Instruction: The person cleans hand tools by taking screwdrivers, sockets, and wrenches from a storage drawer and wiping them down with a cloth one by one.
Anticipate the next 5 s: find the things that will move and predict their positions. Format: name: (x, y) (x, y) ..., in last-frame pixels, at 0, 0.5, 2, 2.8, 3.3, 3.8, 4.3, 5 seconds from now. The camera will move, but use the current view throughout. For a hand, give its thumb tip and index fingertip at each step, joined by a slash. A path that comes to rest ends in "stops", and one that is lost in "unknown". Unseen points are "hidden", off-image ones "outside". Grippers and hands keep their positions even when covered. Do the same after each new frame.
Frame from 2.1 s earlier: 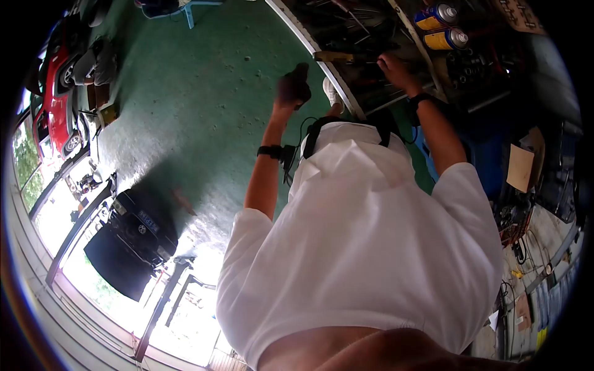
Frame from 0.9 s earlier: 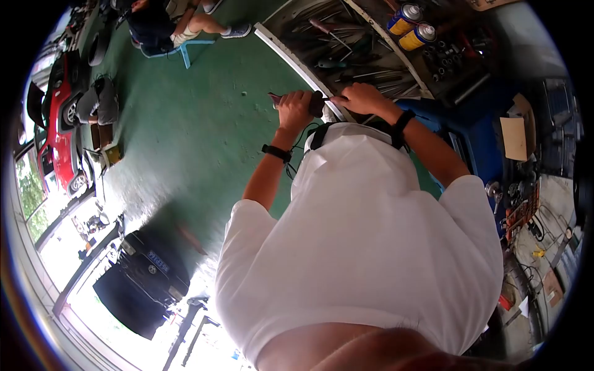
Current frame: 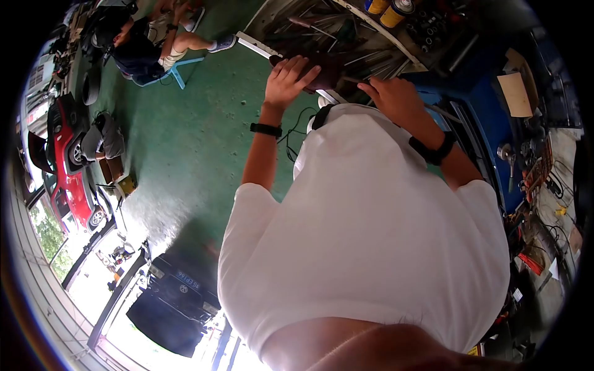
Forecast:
dark maroon cloth: (318, 72) (214, 88) (328, 83) (306, 92) (309, 83) (300, 81) (307, 96) (308, 114)
yellow-handled screwdriver: (353, 81) (381, 69) (377, 85) (344, 92) (341, 81) (334, 79) (327, 85) (324, 94)
left hand: (303, 78)/(318, 66) (211, 96)/(203, 86) (335, 97)/(314, 64) (309, 109)/(304, 75) (313, 98)/(307, 77) (300, 84)/(296, 71) (311, 106)/(303, 88) (312, 120)/(310, 102)
right hand: (360, 87)/(379, 92) (411, 92)/(425, 104) (375, 89)/(399, 93) (350, 92)/(374, 91) (351, 86)/(375, 84) (338, 88)/(362, 90) (339, 88)/(339, 79) (336, 91)/(330, 89)

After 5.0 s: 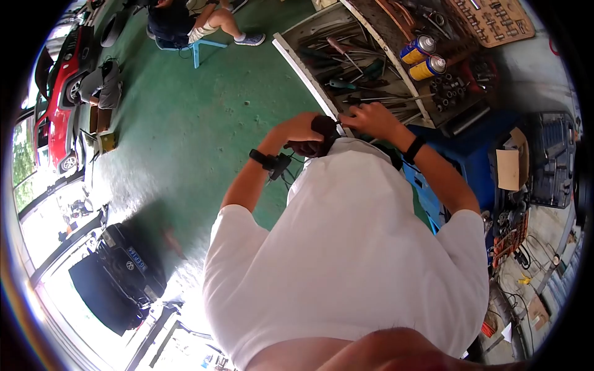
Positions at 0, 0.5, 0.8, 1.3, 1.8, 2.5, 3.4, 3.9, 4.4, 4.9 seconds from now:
dark maroon cloth: (318, 134) (309, 137) (325, 115) (328, 107) (323, 122) (324, 105) (332, 112) (322, 120) (312, 116) (302, 113)
yellow-handled screwdriver: (341, 121) (342, 117) (344, 113) (342, 108) (344, 112) (344, 104) (347, 114) (345, 115) (334, 118) (340, 120)
left hand: (321, 140)/(324, 123) (316, 129)/(323, 126) (329, 135)/(327, 112) (327, 110)/(328, 95) (329, 130)/(329, 111) (327, 115)/(322, 99) (328, 122)/(327, 106) (325, 135)/(327, 115) (304, 128)/(308, 108) (295, 119)/(292, 109)
right hand: (352, 122)/(347, 118) (349, 112)/(342, 107) (350, 115)/(353, 112) (342, 113)/(352, 114) (352, 115)/(352, 107) (349, 112)/(358, 103) (346, 114)/(365, 122) (346, 119)/(362, 115) (336, 124)/(352, 127) (351, 127)/(362, 131)

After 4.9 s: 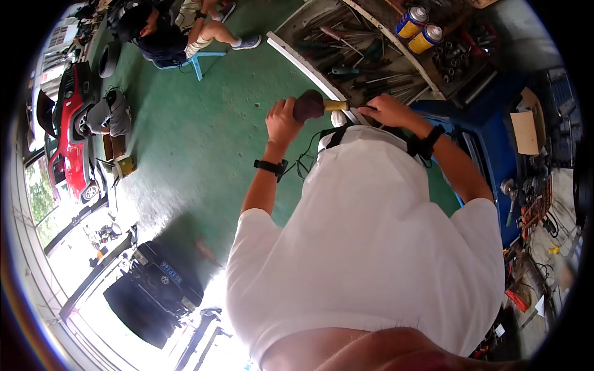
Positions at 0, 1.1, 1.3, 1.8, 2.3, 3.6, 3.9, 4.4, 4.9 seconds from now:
dark maroon cloth: (308, 106) (286, 66) (322, 69) (324, 93) (311, 102) (305, 110) (321, 88) hidden hidden
yellow-handled screwdriver: (347, 106) (372, 77) (366, 87) (372, 96) (351, 101) (363, 79) stops
left hand: (302, 112)/(297, 103) (291, 81)/(285, 57) (321, 99)/(332, 75) (308, 100)/(317, 86) (310, 114)/(304, 86) (303, 115)/(301, 103) (319, 97)/(315, 79) (437, 102)/(434, 92) (419, 118)/(411, 120)
right hand: (359, 111)/(372, 114) (386, 90)/(398, 101) (381, 96)/(394, 101) (385, 107)/(399, 111) (366, 103)/(370, 100) (380, 82)/(383, 83) (352, 90)/(349, 68) (339, 110)/(330, 102) (327, 107)/(320, 108)

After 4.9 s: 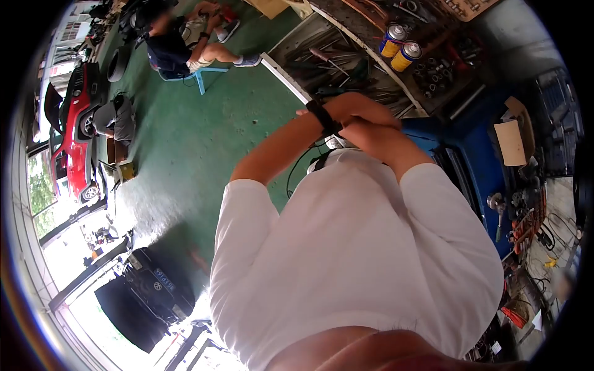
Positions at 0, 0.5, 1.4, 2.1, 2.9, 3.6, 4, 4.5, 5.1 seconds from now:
dark maroon cloth: hidden hidden (322, 131) (324, 129) (333, 119) (331, 134) (329, 130) (330, 120) (303, 134)
left hand: (392, 133)/(386, 136) (408, 135)/(393, 133) (423, 143)/(413, 142) (427, 151)/(418, 158) (402, 115)/(407, 151) (372, 155)/(380, 149) (360, 157)/(376, 143) (334, 133)/(331, 103) (301, 135)/(297, 126)
right hand: (307, 125)/(302, 126) (314, 128)/(309, 130) (329, 122)/(325, 126) (334, 122)/(330, 118) (342, 129)/(343, 125) (339, 130)/(343, 127) (345, 128)/(343, 127) (334, 129)/(328, 109) (382, 99)/(376, 90)

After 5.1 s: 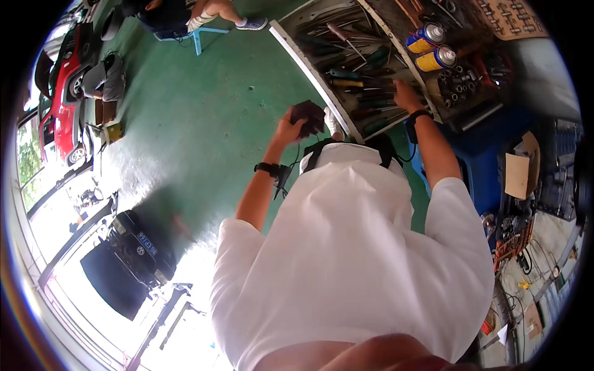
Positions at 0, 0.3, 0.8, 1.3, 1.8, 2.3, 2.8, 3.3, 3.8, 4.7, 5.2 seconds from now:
dark maroon cloth: (308, 118) (308, 122) (309, 120) (313, 117) (306, 117) (316, 114) (323, 115) (346, 109) (319, 113) (293, 125) (301, 131)
red-handled screwdriver: hidden hidden hidden (382, 106) (374, 103) (339, 109) (344, 109) (381, 103) (351, 115) (345, 129) (321, 128)
left hand: (306, 119)/(302, 108) (304, 122)/(301, 111) (296, 119)/(301, 115) (296, 107)/(303, 116) (291, 114)/(299, 111) (324, 130)/(317, 116) (326, 128)/(318, 117) (355, 120)/(358, 87) (314, 120)/(323, 103) (291, 145)/(311, 104) (297, 147)/(314, 121)
right hand: (397, 93)/(392, 82) (405, 94)/(402, 83) (400, 93)/(395, 81) (394, 107)/(392, 102) (385, 106)/(385, 100) (344, 112)/(347, 108) (354, 109)/(351, 105) (365, 108)/(363, 103) (364, 129)/(378, 120) (357, 143)/(374, 141) (326, 134)/(341, 129)

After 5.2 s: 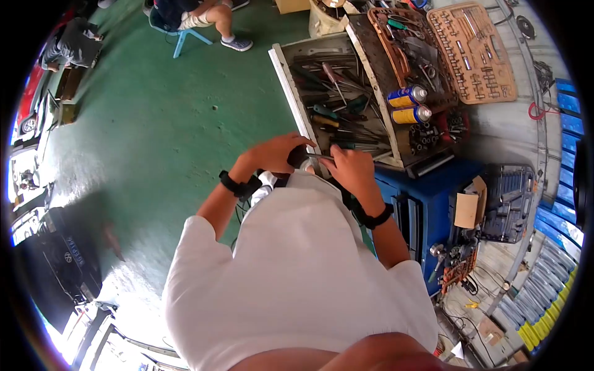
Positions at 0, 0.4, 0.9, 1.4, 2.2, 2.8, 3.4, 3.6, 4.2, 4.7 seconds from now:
dark maroon cloth: (297, 156) (288, 147) (317, 147) (272, 100) (318, 134) (319, 102) (322, 141) (312, 140) (337, 181) (335, 178)
red-handled screwdriver: (317, 156) (317, 152) (337, 153) (395, 137) (337, 150) (343, 142) (342, 162) (342, 159) (346, 179) (351, 185)
left hand: (290, 170)/(312, 148) (285, 155)/(298, 136) (308, 151)/(328, 134) (277, 114)/(277, 80) (309, 138)/(317, 122) (312, 114)/(314, 103) (301, 152)/(301, 141) (294, 160)/(295, 149) (335, 196)/(345, 167) (330, 189)/(346, 180)
right hand: (322, 162)/(337, 160) (333, 160)/(347, 161) (347, 162)/(361, 166) (390, 162)/(394, 168) (350, 166)/(356, 171) (359, 162)/(364, 166) (346, 169)/(355, 169) (359, 168)/(366, 167) (348, 181)/(350, 176) (355, 191)/(362, 190)

